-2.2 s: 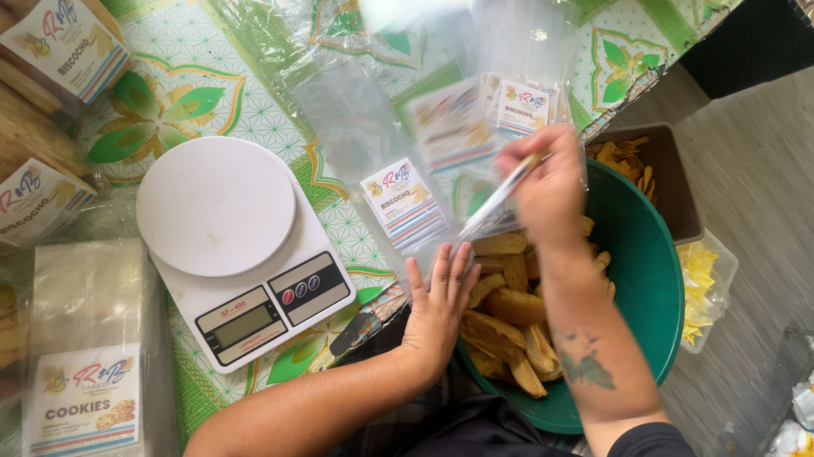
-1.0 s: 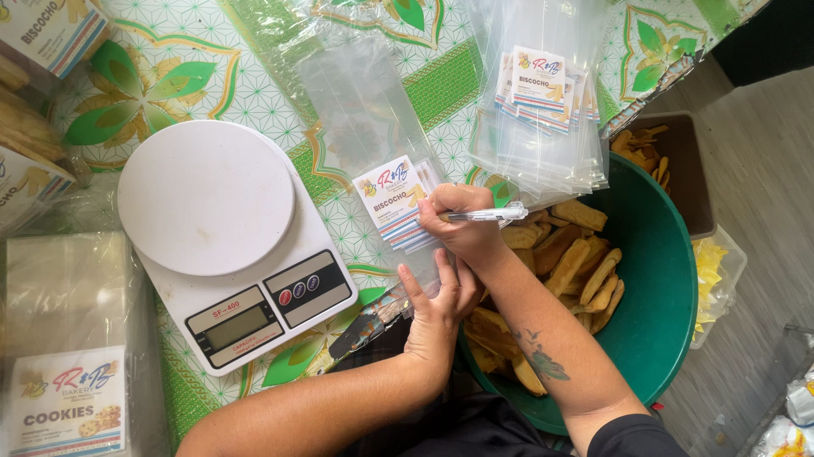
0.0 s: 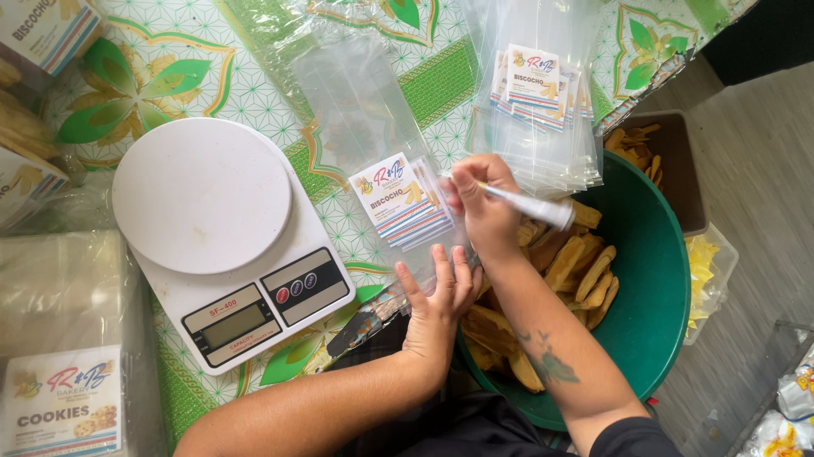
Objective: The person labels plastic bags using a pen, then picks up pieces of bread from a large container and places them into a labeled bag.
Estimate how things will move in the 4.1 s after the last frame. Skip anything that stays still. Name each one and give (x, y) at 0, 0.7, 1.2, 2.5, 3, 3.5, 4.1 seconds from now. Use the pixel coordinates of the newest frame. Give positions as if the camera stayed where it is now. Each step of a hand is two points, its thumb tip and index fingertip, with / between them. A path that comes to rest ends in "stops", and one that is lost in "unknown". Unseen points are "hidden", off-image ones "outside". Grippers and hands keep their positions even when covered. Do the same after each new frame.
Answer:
white pen with yellow grip: (515, 201) (498, 201) (588, 208) (504, 224) (436, 214) (596, 143) (512, 235)
clear bag with Biscocho label: (374, 159) (460, 85) (538, 80) (538, 80) (538, 80) hidden hidden
clear bag with Biscocho label: hidden (388, 156) (388, 156) (388, 156) (387, 153) (553, 73) (548, 75)
right hand: (455, 167)/(458, 172) (497, 160)/(524, 150) (541, 178)/(494, 179) (458, 198)/(466, 211) (414, 233)/(443, 188) (584, 117)/(618, 112) (465, 201)/(457, 190)

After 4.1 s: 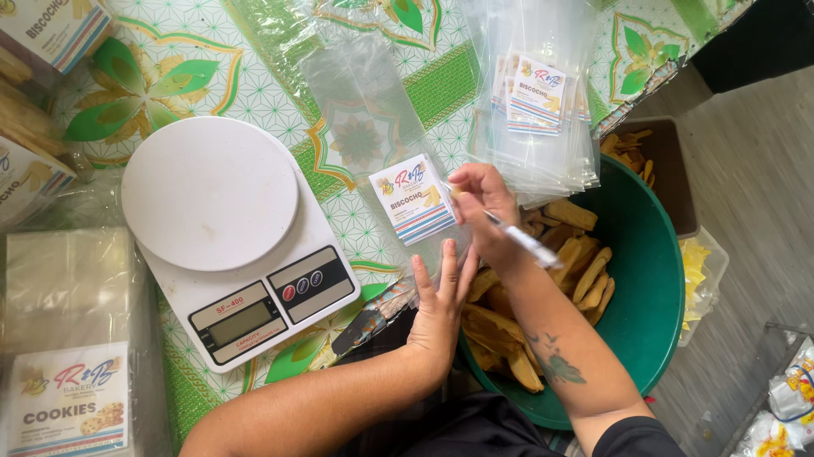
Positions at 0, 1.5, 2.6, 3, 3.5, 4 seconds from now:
white pen with yellow grip: (509, 231) (518, 216) (605, 127) (512, 219) (497, 219) (507, 218)
clear bag with Biscocho label: (388, 155) (388, 155) (556, 66) (522, 65) stops
right hand: (462, 198)/(454, 188) (472, 182)/(473, 181) (587, 103)/(619, 98) (472, 195)/(451, 192) (438, 209)/(451, 220) (460, 196)/(466, 212)

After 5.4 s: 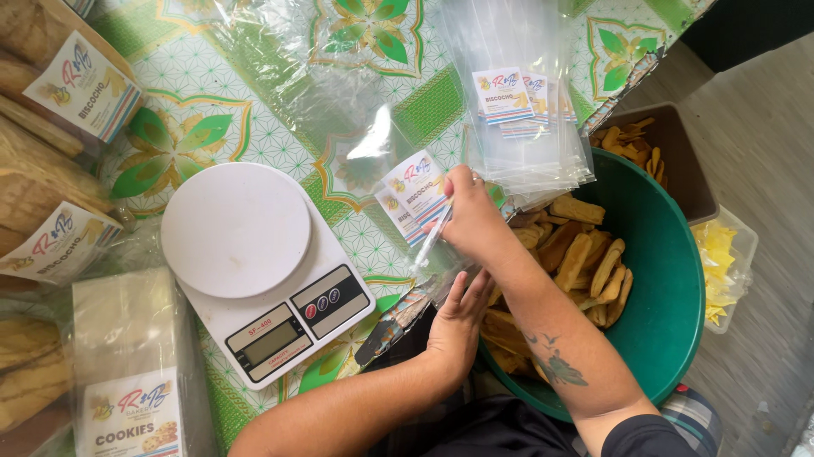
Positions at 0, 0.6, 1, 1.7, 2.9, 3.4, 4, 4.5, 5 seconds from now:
white pen with yellow grip: (438, 226) (447, 238) (564, 126) (517, 205) (514, 215) (435, 212) (433, 237) (569, 108) (508, 202)
clear bag with Biscocho label: (388, 163) (386, 152) (530, 58) (496, 65) (496, 65) (496, 65) (496, 65) hidden hidden
clear bag with Biscocho label: hidden hidden (391, 167) (391, 167) (391, 167) (389, 152) (376, 155) (533, 49) (520, 57)
left hand: (468, 322)/(496, 280) (471, 321)/(493, 276) (470, 324)/(486, 278) (470, 324)/(479, 279) (471, 323)/(481, 277) (469, 324)/(489, 282) (469, 322)/(490, 279) (475, 300)/(498, 253) (464, 302)/(486, 253)
right hand: (425, 228)/(451, 189) (439, 209)/(455, 192) (556, 109)/(584, 97) (455, 196)/(465, 208) (465, 188)/(472, 186) (416, 237)/(441, 183) (420, 232)/(447, 192) (549, 102)/(585, 88) (452, 189)/(447, 183)

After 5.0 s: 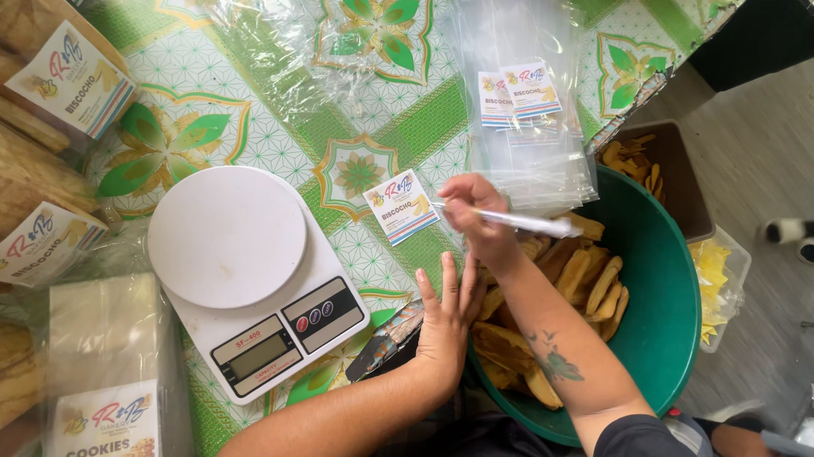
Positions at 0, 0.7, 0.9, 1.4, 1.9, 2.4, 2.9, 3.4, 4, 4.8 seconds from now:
white pen with yellow grip: (509, 220) (480, 218) (502, 217) (510, 211) (417, 278) (568, 113) (484, 229) (385, 201) stops
clear bag with Biscocho label: (378, 169) (378, 169) (378, 169) (378, 169) (384, 185) (534, 79) (547, 79) (547, 79) (518, 78) (531, 134)
stack of labeled clear bags: (524, 107) (524, 107) (524, 107) (524, 107) (524, 107) (524, 107) (524, 107) (524, 107) (510, 104) (510, 162)
left hand: (459, 318)/(484, 269) (460, 322)/(476, 273) (460, 321)/(474, 272) (460, 323)/(475, 275) (459, 341)/(474, 312) (461, 352)/(477, 317) (463, 349)/(476, 314) (467, 348)/(476, 317) (498, 98)/(442, 68) (497, 192)/(471, 132)
right hand: (451, 204)/(446, 198) (434, 210)/(451, 225) (452, 198)/(460, 214) (457, 190)/(465, 204) (422, 257)/(425, 223) (594, 106)/(598, 83) (492, 162)/(499, 132) (477, 126)/(494, 80) (525, 109)/(560, 107) (497, 201)/(516, 184)

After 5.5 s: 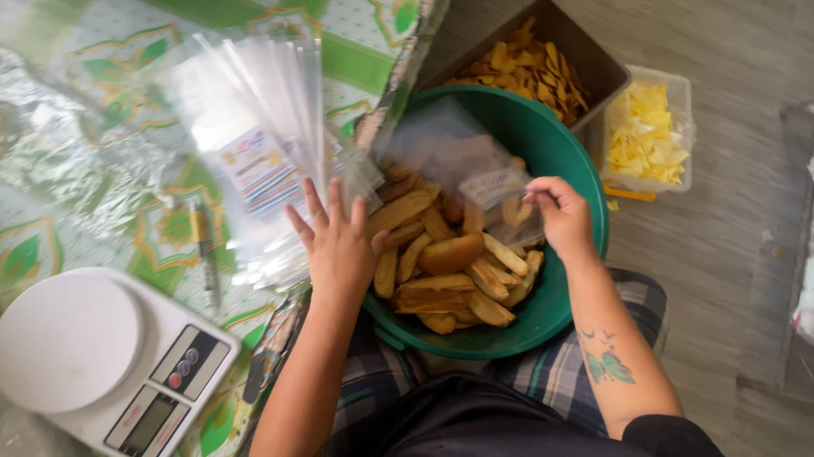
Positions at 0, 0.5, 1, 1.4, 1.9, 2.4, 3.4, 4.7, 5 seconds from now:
clear bag with Biscocho label: (460, 168) (479, 208) (522, 230) (516, 224) (530, 230) (529, 222) (524, 229) (576, 213) (571, 225)
left hand: (382, 240)/(359, 203) (435, 218)/(442, 190) (461, 254)/(456, 217) (456, 250)/(456, 237) (462, 255)/(468, 239) (480, 268)/(472, 255) (499, 298)/(530, 259) (446, 284)/(447, 277) (471, 351)/(478, 317)
right hand: (535, 193)/(528, 189) (523, 218)/(524, 196) (466, 261)/(463, 230) (461, 271)/(463, 238) (470, 271)/(469, 250) (483, 271)/(490, 271) (467, 259)/(466, 247) (548, 229)/(573, 166) (534, 251)/(545, 178)

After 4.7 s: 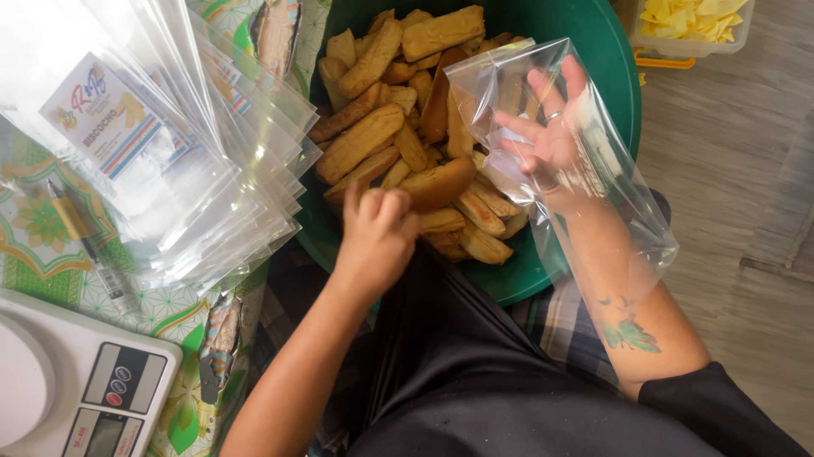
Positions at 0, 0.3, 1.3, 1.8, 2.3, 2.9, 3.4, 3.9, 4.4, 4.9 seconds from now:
clear bag with Biscocho label: (560, 171) (544, 201) (517, 269) (522, 283) (552, 286) (531, 276) (492, 233) (466, 25) (475, 22) (459, 14)
piece of toasted bread: hidden hidden hidden hidden hidden hidden hidden hidden (507, 126) (483, 143)
left hand: (413, 236)/(414, 226) (446, 309)/(453, 271) (436, 283)/(385, 180) (407, 315)/(426, 204) (436, 304)/(431, 180) (451, 282)/(461, 193) (416, 244)/(417, 167) (328, 128)/(363, 85) (349, 99)/(385, 76) (345, 115)/(387, 100)
right hand: (534, 164)/(573, 63) (513, 198)/(533, 85) (517, 284)/(432, 214) (458, 329)/(437, 214) (427, 246)/(427, 233) (417, 286)/(418, 238) (471, 258)/(451, 212) (526, 126)/(521, 136) (499, 155)/(516, 129) (467, 169)/(473, 139)

